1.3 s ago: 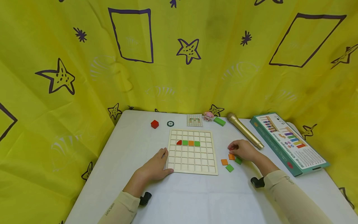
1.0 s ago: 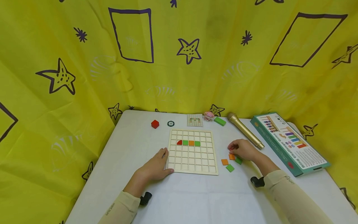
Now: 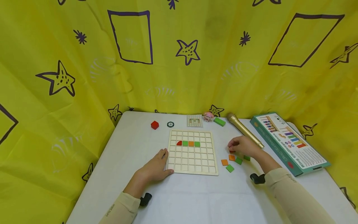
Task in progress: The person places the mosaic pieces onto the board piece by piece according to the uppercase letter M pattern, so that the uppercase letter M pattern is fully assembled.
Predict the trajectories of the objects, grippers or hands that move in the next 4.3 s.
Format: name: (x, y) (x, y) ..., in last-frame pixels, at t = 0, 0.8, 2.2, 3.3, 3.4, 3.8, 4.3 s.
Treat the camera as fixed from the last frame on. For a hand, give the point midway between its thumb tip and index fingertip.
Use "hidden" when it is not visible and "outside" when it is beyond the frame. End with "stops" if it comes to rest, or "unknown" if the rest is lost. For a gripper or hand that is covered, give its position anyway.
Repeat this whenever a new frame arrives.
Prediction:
red quarter-circle mosaic piece: (231, 151) (222, 144) (207, 143) (203, 144) stops
right hand: (232, 149) (225, 142) (209, 140) (205, 143) (205, 143) (205, 143) (208, 143)

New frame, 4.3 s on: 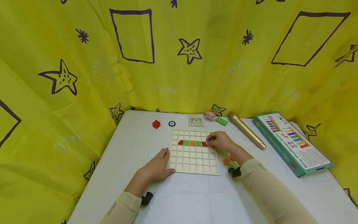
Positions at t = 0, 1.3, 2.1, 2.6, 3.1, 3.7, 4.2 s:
right hand: (210, 143) (232, 147) (243, 153) (249, 155) stops

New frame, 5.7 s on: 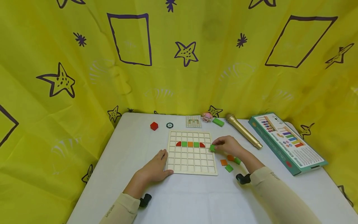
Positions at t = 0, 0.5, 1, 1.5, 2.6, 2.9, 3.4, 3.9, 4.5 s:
green square mosaic piece: (212, 148) (199, 147) (191, 146) (183, 147) (178, 149) stops
right hand: (216, 147) (204, 145) (194, 144) (187, 145) (181, 148) (181, 149) (183, 149) (190, 148) (204, 147)

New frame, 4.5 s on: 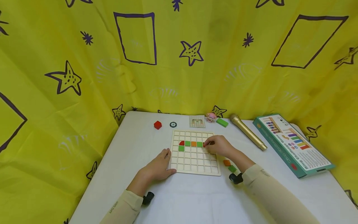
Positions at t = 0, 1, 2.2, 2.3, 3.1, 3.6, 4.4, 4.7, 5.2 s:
orange square mosaic piece: (235, 158) (235, 158) (234, 157) (234, 157) (231, 154) (221, 150) (206, 149) (201, 149) (193, 150)
right hand: (208, 147) (229, 152) (236, 158) (236, 158) (233, 153) (224, 149) (209, 147) (204, 147) (196, 148)

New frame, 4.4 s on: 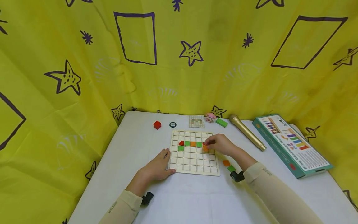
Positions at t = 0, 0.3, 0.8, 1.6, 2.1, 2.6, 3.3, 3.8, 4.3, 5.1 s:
orange square mosaic piece: (205, 149) (201, 149) (192, 150) (184, 153) (181, 153) stops
right hand: (208, 147) (203, 147) (195, 148) (187, 151) (184, 152) (183, 154) (185, 153) (192, 152) (200, 152) (216, 153)

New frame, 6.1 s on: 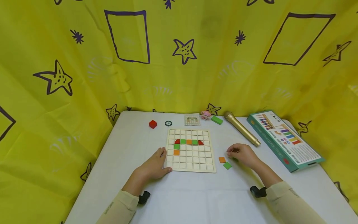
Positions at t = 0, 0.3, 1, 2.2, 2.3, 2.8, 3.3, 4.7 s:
green square mosaic piece: hidden hidden (235, 157) (232, 154) (230, 153) (223, 149) (212, 146) (191, 146)
right hand: (230, 154) (232, 155) (236, 158) (234, 154) (233, 153) (226, 147) (216, 144) (194, 144)

